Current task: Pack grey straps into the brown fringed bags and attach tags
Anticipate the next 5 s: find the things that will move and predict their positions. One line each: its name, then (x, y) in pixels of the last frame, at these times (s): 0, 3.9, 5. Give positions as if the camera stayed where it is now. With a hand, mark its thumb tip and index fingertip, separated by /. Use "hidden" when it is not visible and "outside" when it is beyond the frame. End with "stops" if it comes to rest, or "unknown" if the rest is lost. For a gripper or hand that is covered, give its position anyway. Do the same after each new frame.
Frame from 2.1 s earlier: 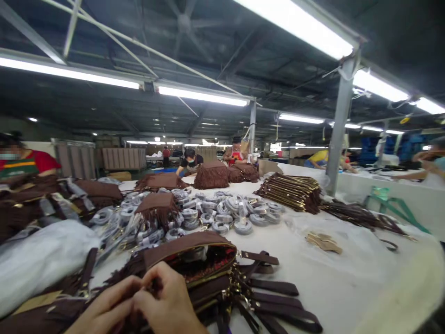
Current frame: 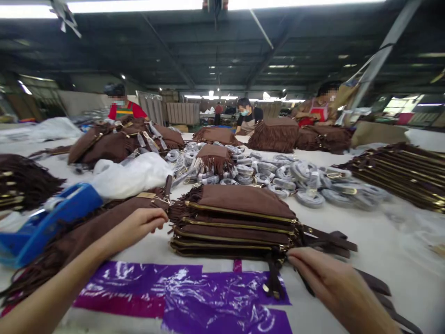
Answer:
right hand: (291, 262)/(286, 263) outside outside/(413, 288)

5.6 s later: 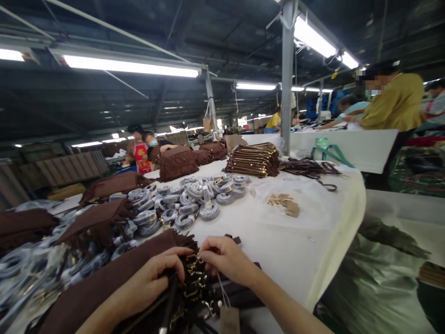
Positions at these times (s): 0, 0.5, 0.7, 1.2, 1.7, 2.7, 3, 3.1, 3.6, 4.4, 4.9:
brown fringed bag: (111, 280) (113, 279) (113, 280) (112, 280) (110, 280) (107, 284) (105, 285) (104, 285) (102, 289) (98, 284) (98, 282)
brown paper tag with string: (230, 321) (218, 314) (216, 306) (223, 283) (217, 286) (215, 285) (215, 284) (215, 285) (208, 273) (198, 256) (201, 255)
left hand: (170, 283)/(179, 286) (179, 270)/(185, 261) (181, 264)/(193, 254) (192, 245)/(188, 254) (187, 236)/(181, 247) (182, 245)/(179, 244) (179, 257)/(183, 253) (181, 256)/(183, 255) (177, 230)/(177, 237) (182, 243)/(181, 248) (179, 241)/(178, 246)
right hand: (200, 257)/(201, 260) (205, 262)/(203, 264) (206, 251)/(204, 255) (196, 242)/(193, 248) (187, 249)/(190, 251) (181, 253)/(189, 244) (180, 252)/(191, 244) (180, 252)/(191, 245) (198, 260)/(196, 251) (183, 234)/(188, 242) (185, 233)/(193, 240)

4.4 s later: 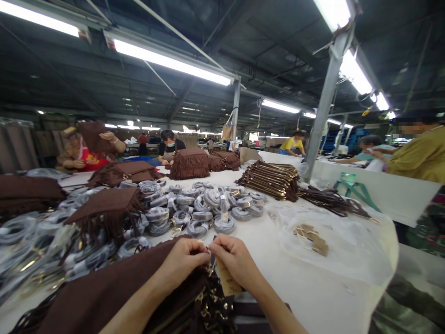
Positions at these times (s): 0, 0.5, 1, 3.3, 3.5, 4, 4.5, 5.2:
brown fringed bag: (115, 286) (116, 284) (117, 282) outside hidden hidden outside outside
brown paper tag with string: (228, 279) (231, 279) (223, 269) (76, 230) hidden hidden hidden hidden
left hand: (211, 259)/(207, 263) (207, 255)/(204, 260) (203, 248)/(202, 244) outside unknown
right hand: (211, 247)/(215, 258) (213, 246)/(220, 256) (218, 255)/(212, 246) (220, 271)/(219, 258) (219, 271)/(217, 260) (217, 272)/(214, 269) (228, 270)/(224, 270) (225, 316)/(233, 329)

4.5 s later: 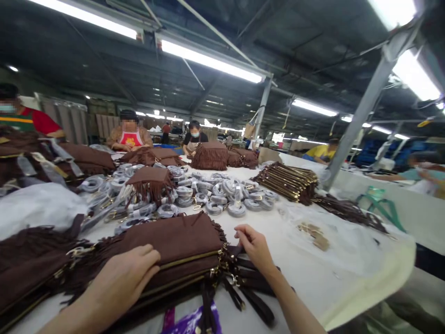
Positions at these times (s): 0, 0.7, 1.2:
left hand: (156, 267)/(156, 275) (200, 250)/(204, 244) (198, 248)/(203, 244)
right hand: (238, 232)/(234, 233) (233, 254)/(237, 262) (239, 261)/(244, 271)

